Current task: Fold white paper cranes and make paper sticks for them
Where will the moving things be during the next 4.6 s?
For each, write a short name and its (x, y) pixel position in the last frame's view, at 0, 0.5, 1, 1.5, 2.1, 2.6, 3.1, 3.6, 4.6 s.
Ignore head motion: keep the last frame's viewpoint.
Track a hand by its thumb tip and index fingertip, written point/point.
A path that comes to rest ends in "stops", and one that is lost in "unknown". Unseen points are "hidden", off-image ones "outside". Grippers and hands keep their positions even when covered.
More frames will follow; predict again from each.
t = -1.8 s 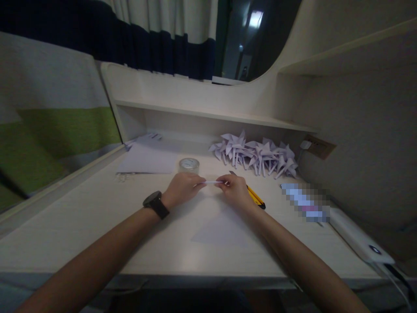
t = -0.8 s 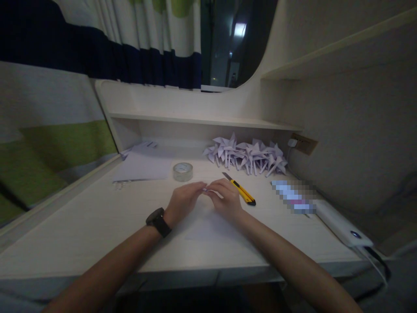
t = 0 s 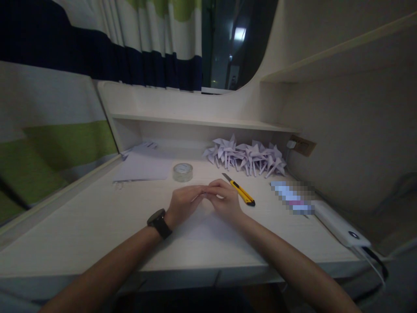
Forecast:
left hand: (204, 195)/(208, 190) (204, 195)/(207, 192) (204, 194)/(208, 191) (204, 195)/(208, 192) (204, 194)/(208, 193) (204, 195)/(202, 200) (202, 193)/(201, 198) (195, 199)/(199, 202) (199, 202)/(202, 205)
right hand: (205, 193)/(201, 191) (204, 193)/(201, 192) (205, 193)/(202, 193) (206, 194)/(202, 194) (209, 189)/(207, 192) (206, 193)/(208, 196) (207, 193)/(207, 194) (208, 202)/(210, 206) (211, 206)/(206, 209)

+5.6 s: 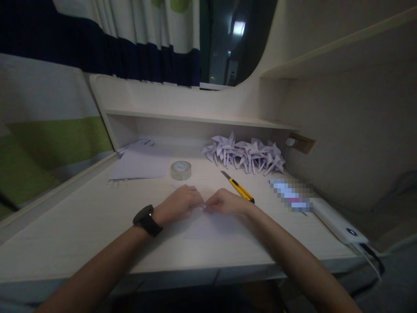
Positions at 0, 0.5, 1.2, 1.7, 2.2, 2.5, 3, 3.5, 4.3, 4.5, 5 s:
yellow utility knife: (238, 188) (238, 188) (238, 188) (238, 188) (238, 188) (238, 188) (238, 188) (238, 188) (237, 187) (236, 187) (228, 182)
left hand: (199, 204)/(202, 210) (200, 201)/(199, 205) (206, 203)/(202, 208) (203, 198)/(199, 205) (200, 197)/(200, 202) (199, 200)/(198, 204) (201, 199)/(200, 202) (200, 198)/(197, 203) (194, 192)/(197, 194) (194, 194)/(198, 195) (190, 191)/(192, 193)
right hand: (210, 210)/(211, 216) (209, 206)/(211, 212) (204, 204)/(208, 209) (210, 190)/(214, 200) (204, 195)/(205, 200) (202, 197)/(204, 200) (203, 197)/(203, 199) (202, 197)/(203, 198) (229, 186)/(237, 183) (231, 187)/(237, 184) (228, 185)/(226, 177)

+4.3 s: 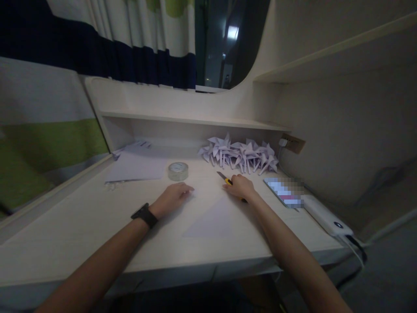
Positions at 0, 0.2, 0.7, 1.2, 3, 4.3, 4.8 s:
thin rolled white paper stick: (188, 191) (187, 192) (181, 191) (171, 193) (174, 192) (182, 196) (182, 196)
yellow utility knife: (233, 186) (232, 187) (224, 181) (220, 191) stops
left hand: (191, 192)/(194, 194) (192, 194)/(195, 195) (187, 191)/(190, 193) (182, 196)/(185, 199) stops
right hand: (225, 185)/(233, 182) (227, 186)/(233, 184) (224, 185)/(222, 177) (222, 194)/(210, 188) (219, 196)/(205, 195) stops

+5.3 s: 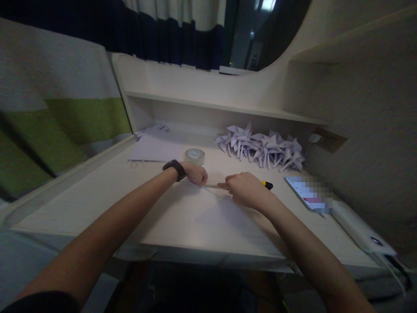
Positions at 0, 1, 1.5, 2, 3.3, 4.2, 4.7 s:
thin rolled white paper stick: (197, 183) (197, 183) (197, 182) (203, 170) (197, 164) (196, 168) (194, 171)
yellow utility knife: (237, 185) (237, 186) (238, 184) (241, 169) (227, 178) stops
left hand: (200, 185)/(201, 188) (199, 185)/(201, 188) (199, 184)/(201, 187) (208, 174)/(212, 174) (204, 162)/(205, 157) stops
right hand: (233, 189)/(221, 188) (230, 188)/(223, 186) (236, 188)/(221, 184) (238, 169)/(233, 163) (222, 179)/(217, 163) stops

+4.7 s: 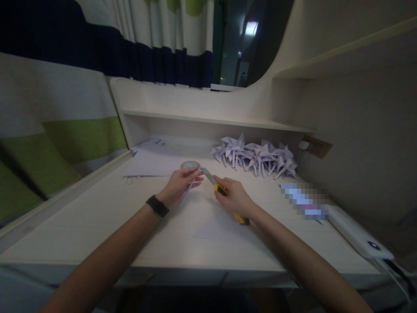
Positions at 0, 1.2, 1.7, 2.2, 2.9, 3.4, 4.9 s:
thin rolled white paper stick: (190, 184) (192, 185) (191, 182) hidden hidden hidden (182, 189)
yellow utility knife: (223, 193) (220, 197) (220, 198) (221, 200) (222, 199) (221, 199) (236, 185)
left hand: (200, 172)/(202, 169) (203, 174)/(203, 173) (202, 175)/(202, 172) (201, 176)/(204, 173) (198, 175)/(202, 170) (199, 175)/(203, 172) (199, 192)/(199, 195)
right hand: (217, 192)/(212, 177) (214, 197)/(208, 184) (213, 196)/(208, 183) (216, 197)/(208, 182) (212, 194)/(207, 181) (215, 197)/(207, 186) (233, 185)/(231, 187)

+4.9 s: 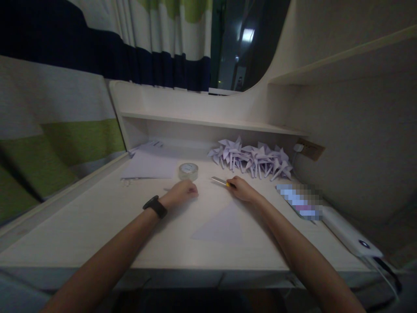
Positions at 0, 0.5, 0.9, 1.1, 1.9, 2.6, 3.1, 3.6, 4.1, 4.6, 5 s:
thin rolled white paper stick: (180, 190) (182, 193) (178, 199) (178, 199) hidden hidden hidden hidden hidden hidden hidden
white folded paper triangle: (220, 227) (220, 227) (220, 227) (220, 227) (211, 221) (201, 215) (204, 207) (219, 201) (217, 197) (220, 201) (222, 195)
left hand: (197, 193)/(197, 197) (198, 196)/(198, 195) (207, 228)/(194, 221) (198, 238)/(191, 230) (194, 215)/(192, 212) (197, 202)/(194, 205) (198, 197)/(191, 203) (196, 193)/(190, 200) (210, 205)/(212, 176) (215, 221)/(227, 186) (210, 202)/(223, 187)
right hand: (230, 187)/(228, 189) (232, 187)/(229, 189) (231, 188)/(228, 188) (231, 187)/(228, 189) (216, 220)/(216, 214) (224, 205)/(223, 206) (230, 187)/(227, 189) (233, 190)/(234, 193) (230, 187)/(231, 189) (228, 184)/(230, 186) (232, 181)/(235, 184)

